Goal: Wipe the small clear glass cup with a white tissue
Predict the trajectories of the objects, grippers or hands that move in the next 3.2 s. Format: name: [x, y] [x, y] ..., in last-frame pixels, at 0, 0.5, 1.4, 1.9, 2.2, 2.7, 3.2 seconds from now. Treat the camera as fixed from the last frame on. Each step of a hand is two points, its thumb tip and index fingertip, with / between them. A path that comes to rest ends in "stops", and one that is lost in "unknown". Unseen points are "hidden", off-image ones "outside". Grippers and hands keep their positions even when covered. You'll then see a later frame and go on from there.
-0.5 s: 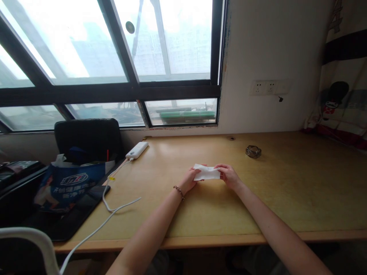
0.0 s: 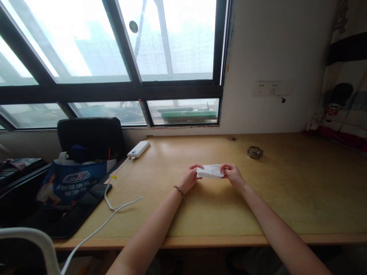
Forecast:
white tissue: [210, 171] [215, 173] [209, 171] [213, 177] [215, 179] [219, 172] [236, 176]
left hand: [201, 171]/[202, 170] [202, 172]/[205, 176] [211, 171]/[213, 173] [214, 176]/[216, 177] [216, 181]/[212, 162] [215, 179]/[223, 187] [212, 174]/[219, 180]
right hand: [222, 169]/[222, 172] [222, 167]/[223, 168] [217, 172]/[209, 170] [220, 166]/[212, 164] [221, 165]/[211, 166] [226, 161]/[218, 159] [223, 179]/[220, 166]

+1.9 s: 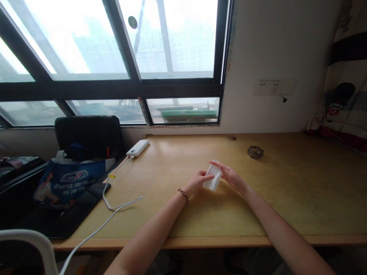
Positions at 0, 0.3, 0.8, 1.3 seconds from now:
white tissue: [213, 177] [215, 179] [219, 172] [236, 176]
left hand: [214, 176]/[216, 177] [216, 181]/[212, 162] [215, 179]/[223, 187] [212, 174]/[219, 180]
right hand: [221, 166]/[212, 163] [222, 165]/[212, 165] [226, 161]/[219, 159] [223, 179]/[221, 166]

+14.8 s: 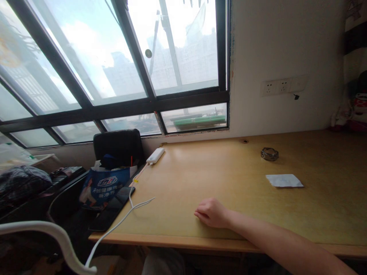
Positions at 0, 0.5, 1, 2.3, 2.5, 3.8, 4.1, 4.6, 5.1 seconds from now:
right hand: [197, 215]/[202, 218] [198, 215]/[203, 218] [203, 199]/[206, 204] [218, 172]/[216, 185] [216, 174]/[218, 185] [223, 178]/[218, 170] [218, 175]/[217, 177] [223, 174]/[223, 172] [221, 179]/[221, 170]

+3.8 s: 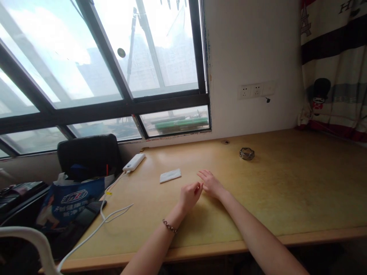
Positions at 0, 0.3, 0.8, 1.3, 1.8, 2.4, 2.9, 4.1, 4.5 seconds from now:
small clear glass cup: [247, 154] [247, 154] [247, 153] [240, 155] [163, 158] [158, 165] stops
left hand: [202, 186]/[199, 194] [221, 171]/[220, 175] [257, 164]/[255, 154] [244, 159]/[243, 157] [166, 163]/[167, 161] [160, 168]/[162, 166] [162, 172]/[164, 173] [203, 172]/[209, 176] [200, 174]/[205, 177]
right hand: [202, 183]/[197, 174] [196, 180]/[196, 182] [201, 178]/[202, 176] [200, 183]/[200, 174] [183, 190]/[181, 182] [162, 193]/[166, 185] [160, 194]/[162, 185] [201, 171]/[198, 180] [196, 173]/[194, 185]

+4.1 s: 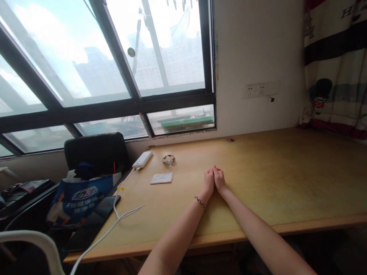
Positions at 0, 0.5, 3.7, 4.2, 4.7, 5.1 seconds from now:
white tissue: [162, 178] [162, 178] [162, 178] [162, 178] [162, 178] [188, 167]

